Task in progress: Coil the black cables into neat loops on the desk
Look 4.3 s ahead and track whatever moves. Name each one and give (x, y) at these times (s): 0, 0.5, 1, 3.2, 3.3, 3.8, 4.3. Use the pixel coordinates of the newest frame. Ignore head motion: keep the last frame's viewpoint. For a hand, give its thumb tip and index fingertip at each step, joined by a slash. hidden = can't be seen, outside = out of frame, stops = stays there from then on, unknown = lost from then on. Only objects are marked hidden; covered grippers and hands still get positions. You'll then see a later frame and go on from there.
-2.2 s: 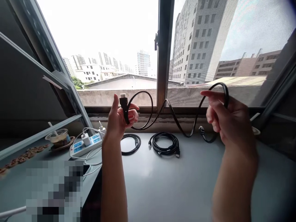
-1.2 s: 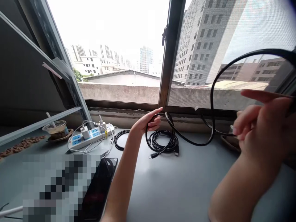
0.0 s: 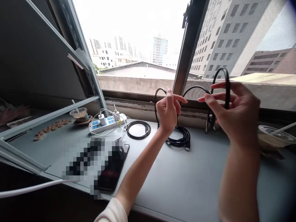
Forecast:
thick black HDMI cable: (199, 96) (190, 104) (187, 109) (188, 112) (188, 112) (202, 103) (227, 91)
left hand: (170, 88)/(187, 105) (185, 89)/(194, 102) (173, 90)/(178, 97) (174, 93)/(171, 106) (172, 89)/(168, 106) (182, 97)/(176, 107) (201, 106)/(198, 118)

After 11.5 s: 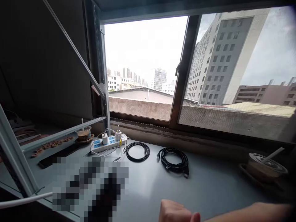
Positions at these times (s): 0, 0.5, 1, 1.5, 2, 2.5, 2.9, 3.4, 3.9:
thick black HDMI cable: hidden (177, 144) (177, 125) (168, 119) (168, 128) (166, 128) (166, 133) (164, 133) (169, 134)

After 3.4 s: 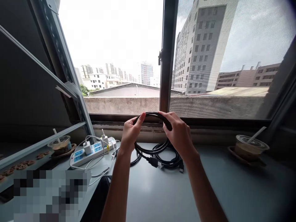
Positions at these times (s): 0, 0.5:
thick black HDMI cable: (152, 133) (159, 133)
left hand: (147, 113)/(137, 127) (155, 119)/(152, 125)
right hand: (165, 124)/(158, 112) (171, 119)/(167, 115)

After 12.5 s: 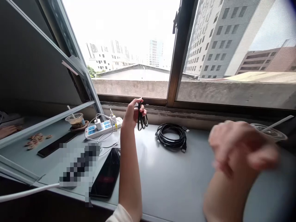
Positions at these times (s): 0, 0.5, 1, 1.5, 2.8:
thin black cable: (142, 115) (165, 117) (186, 114) (171, 104) (187, 104)
left hand: (143, 99)/(143, 102) (173, 102)/(171, 114) (192, 114)/(189, 127) (174, 97)/(173, 98) (171, 91)/(174, 97)
right hand: (207, 137)/(201, 150) (184, 93)/(168, 107) (191, 110)/(176, 111) (180, 127)/(172, 121) (223, 89)/(215, 95)

